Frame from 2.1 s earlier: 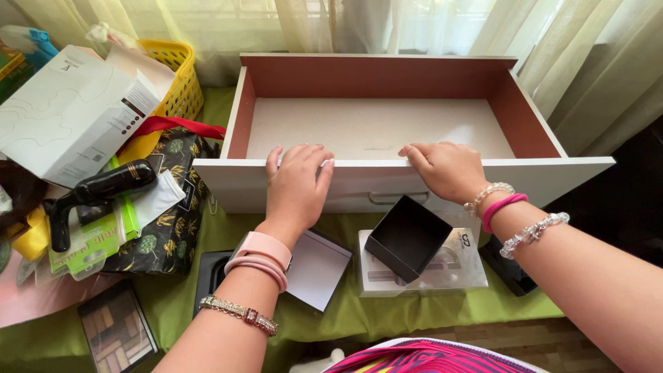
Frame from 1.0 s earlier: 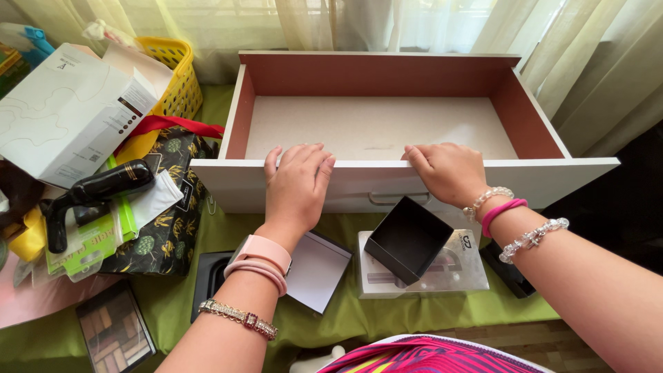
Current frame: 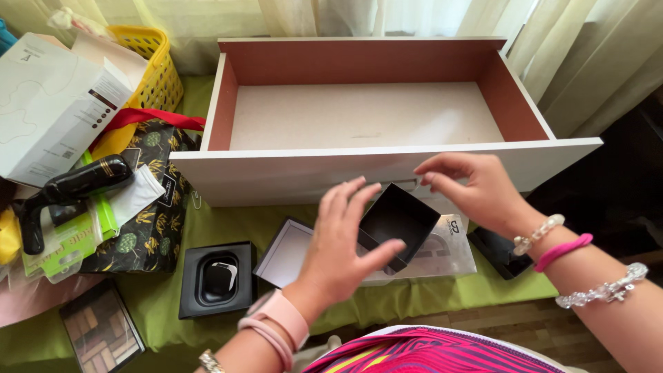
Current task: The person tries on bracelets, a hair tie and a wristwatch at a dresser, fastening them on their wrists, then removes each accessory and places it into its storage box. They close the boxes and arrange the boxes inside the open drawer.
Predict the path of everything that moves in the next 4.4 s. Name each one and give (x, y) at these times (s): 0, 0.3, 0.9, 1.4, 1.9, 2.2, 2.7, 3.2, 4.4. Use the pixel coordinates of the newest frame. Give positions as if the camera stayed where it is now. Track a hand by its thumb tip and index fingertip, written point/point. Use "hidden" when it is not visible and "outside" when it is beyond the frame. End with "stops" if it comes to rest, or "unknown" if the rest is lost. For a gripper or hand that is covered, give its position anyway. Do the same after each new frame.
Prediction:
open black watch box: (399, 226) (396, 223) (368, 222) (284, 117) (303, 134) (317, 171) (402, 220) (407, 218) (403, 235)
white hair dryer box: (430, 253) (430, 253) (430, 253) (430, 253) (400, 249) (403, 232) (430, 255) stops
left hand: (398, 246)/(374, 187) (404, 266)/(367, 195) (380, 262)/(337, 182) (290, 158)/(224, 41) (317, 175)/(251, 84) (327, 215)/(272, 121) (400, 255)/(384, 165) (405, 248)/(396, 158) (401, 143)/(384, 144)
right hand: (429, 177)/(419, 172) (415, 197)/(409, 194) (399, 203)/(389, 200) (401, 206)/(392, 204) (413, 287)/(388, 210) (422, 267)/(400, 190) (438, 203)/(429, 188) (431, 149)/(419, 146) (368, 139)/(349, 129)

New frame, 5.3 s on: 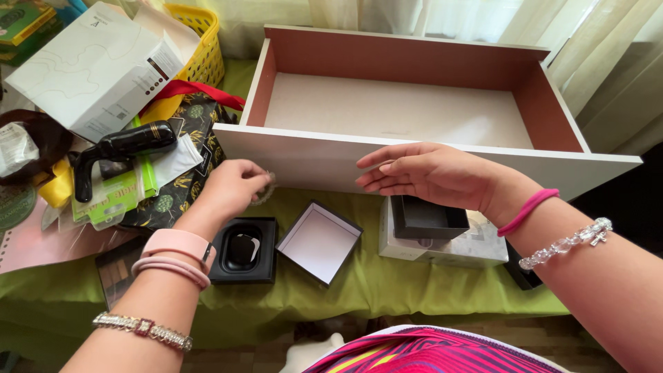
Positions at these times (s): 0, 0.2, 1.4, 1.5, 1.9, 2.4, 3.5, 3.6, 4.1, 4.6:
pearl bead bracelet: (263, 188) (267, 193) (282, 213) (282, 213) (282, 213) (282, 213) hidden hidden hidden hidden
hot pink hair tie: hidden hidden (465, 142) (462, 140) (439, 132) (445, 120) (392, 120) (391, 117) (382, 108) (268, 206)
left hand: (270, 178)/(267, 181) (269, 192)/(271, 189) (446, 146)/(428, 145) (442, 147)/(424, 146) (425, 135)/(404, 132) (427, 129)/(407, 118) (381, 120)/(386, 114) (382, 123)/(388, 113) (355, 117)/(358, 114) (274, 200)/(271, 178)
right hand: (387, 166)/(362, 167) (385, 170)/(360, 171) (374, 110)/(355, 100) (374, 114)/(361, 99) (377, 115)/(367, 110) (393, 96)/(385, 79) (378, 141)/(365, 88) (380, 138)/(367, 80) (351, 126)/(338, 132) (350, 179)/(334, 180)

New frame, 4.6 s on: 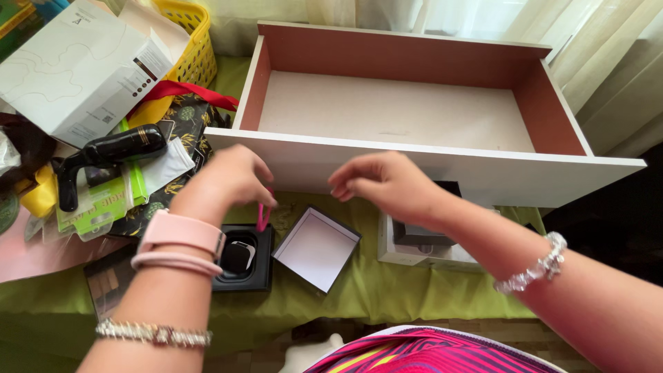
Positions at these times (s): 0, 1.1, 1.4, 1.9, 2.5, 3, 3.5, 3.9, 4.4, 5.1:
pink wristwatch: hidden hidden hidden hidden hidden (331, 142) (347, 126) (340, 134) stops
hot pink hair tie: (264, 212) (275, 205) stops
clear crystal charm bracelet: hidden (421, 128) (387, 116) (285, 183) hidden hidden hidden hidden hidden hidden
left hand: (271, 204)/(268, 181) (399, 124)/(389, 129) (367, 114)/(364, 119) (291, 177)/(288, 183) (369, 100)/(400, 98) (428, 73)/(454, 75) (422, 77)/(436, 86) (417, 84)/(424, 90) (417, 89)/(417, 95) (417, 83)/(410, 81)
right hand: (349, 184)/(333, 184) (372, 114)/(359, 104) (367, 145)/(343, 118) (364, 174)/(335, 167) (346, 214)/(345, 209) (363, 166)/(364, 154) (370, 156)/(387, 148) (375, 158)/(380, 162) (369, 143)/(377, 178) (364, 170)/(367, 189)

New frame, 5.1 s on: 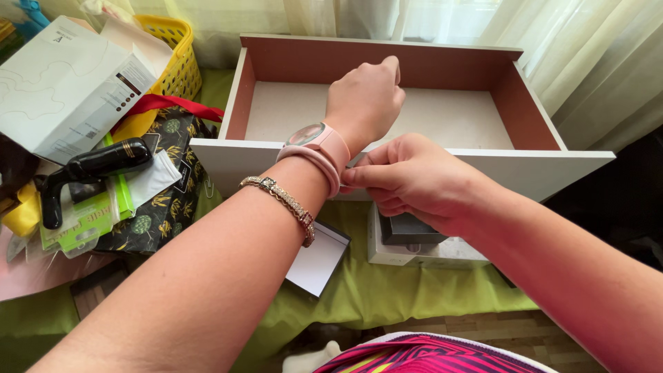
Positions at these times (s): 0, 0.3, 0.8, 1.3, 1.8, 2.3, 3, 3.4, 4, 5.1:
black watch cushion: hidden hidden hidden hidden hidden hidden hidden (516, 257) (516, 257) (504, 136)
pink wristwatch: (319, 141) (323, 136) (320, 138) (330, 138) (336, 136) (336, 146) (359, 107) (390, 112) (443, 154) (439, 90)
left hand: (397, 87)/(390, 85) (393, 72)/(389, 71) (385, 64)/(385, 73) (399, 65)/(403, 71) (384, 68)/(400, 60) (368, 82)/(379, 69) (454, 149)/(473, 171) (363, 112)/(412, 145) (455, 161)/(448, 185) (436, 90)/(448, 127)
right hand: (348, 174)/(351, 192) (357, 165)/(348, 182) (358, 171)/(344, 176) (351, 161)/(334, 153) (361, 166)/(343, 166) (360, 190)/(336, 182) (413, 173)/(381, 141) (427, 148)/(412, 122) (504, 230)/(499, 217) (533, 140)/(512, 105)

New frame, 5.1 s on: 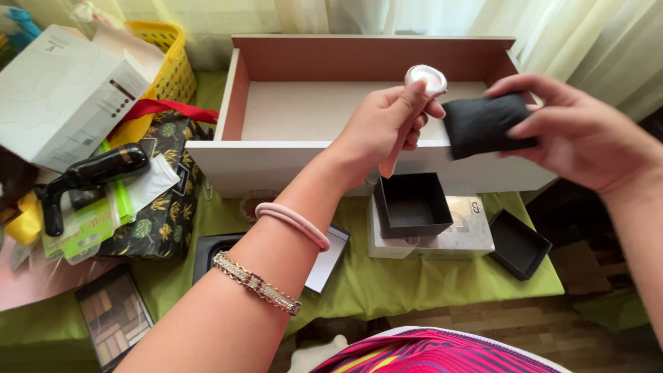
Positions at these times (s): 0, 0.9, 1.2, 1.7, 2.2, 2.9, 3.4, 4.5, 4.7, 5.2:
black watch cushion: (489, 125) (359, 105) (367, 93) (372, 118) (382, 136) (381, 148) (387, 143) (394, 145) (395, 147) (409, 124)
pink wristwatch: (425, 83) (395, 106) (395, 103) (405, 138) (408, 148) (413, 147) (415, 131) (384, 101) (376, 98) (392, 80)
left hand: (421, 83)/(435, 119) (398, 141)/(391, 148) (357, 133)/(326, 131) (328, 100)/(363, 116) (377, 129)/(385, 115) (356, 113)/(360, 115) (370, 107)/(371, 105) (384, 92)/(372, 104) (372, 91)/(368, 101) (380, 66)/(376, 74)
right hand: (518, 128)/(496, 95) (403, 92)/(379, 82) (411, 94)/(413, 90) (421, 82)/(404, 109) (418, 93)/(401, 97) (407, 97)/(391, 104) (412, 89)/(396, 96) (389, 108)/(383, 107) (385, 113)/(380, 107) (378, 110)/(385, 106)

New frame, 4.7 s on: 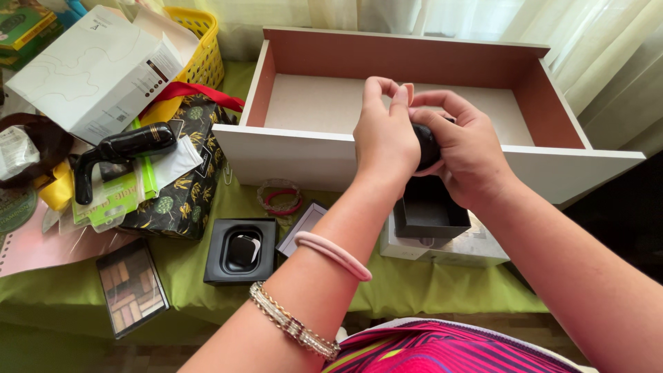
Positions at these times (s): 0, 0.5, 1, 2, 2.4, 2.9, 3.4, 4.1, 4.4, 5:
black watch cushion: (425, 144) (442, 122) (419, 141) (415, 144) (417, 141) (420, 134) (430, 132) (418, 121) (397, 97) (373, 117)
pink wristwatch: (408, 95) (427, 78) (399, 91) (391, 102) (393, 93) (396, 80) (414, 72) (438, 80) (426, 67) (400, 119)
left hand: (405, 88)/(399, 98) (417, 63)/(412, 71) (377, 67)/(371, 72) (380, 87)/(381, 61) (381, 79)/(384, 50) (383, 66)/(390, 32) (412, 67)/(419, 39) (432, 77)/(412, 59) (440, 91)/(375, 58) (380, 100)/(375, 97)
right hand: (417, 110)/(411, 105) (410, 107)/(416, 104) (417, 111)/(419, 104) (419, 105)/(418, 110) (416, 98)/(415, 105) (420, 87)/(415, 95) (420, 84)/(413, 100) (489, 63)/(434, 75) (457, 56)/(421, 64) (419, 114)/(414, 118)

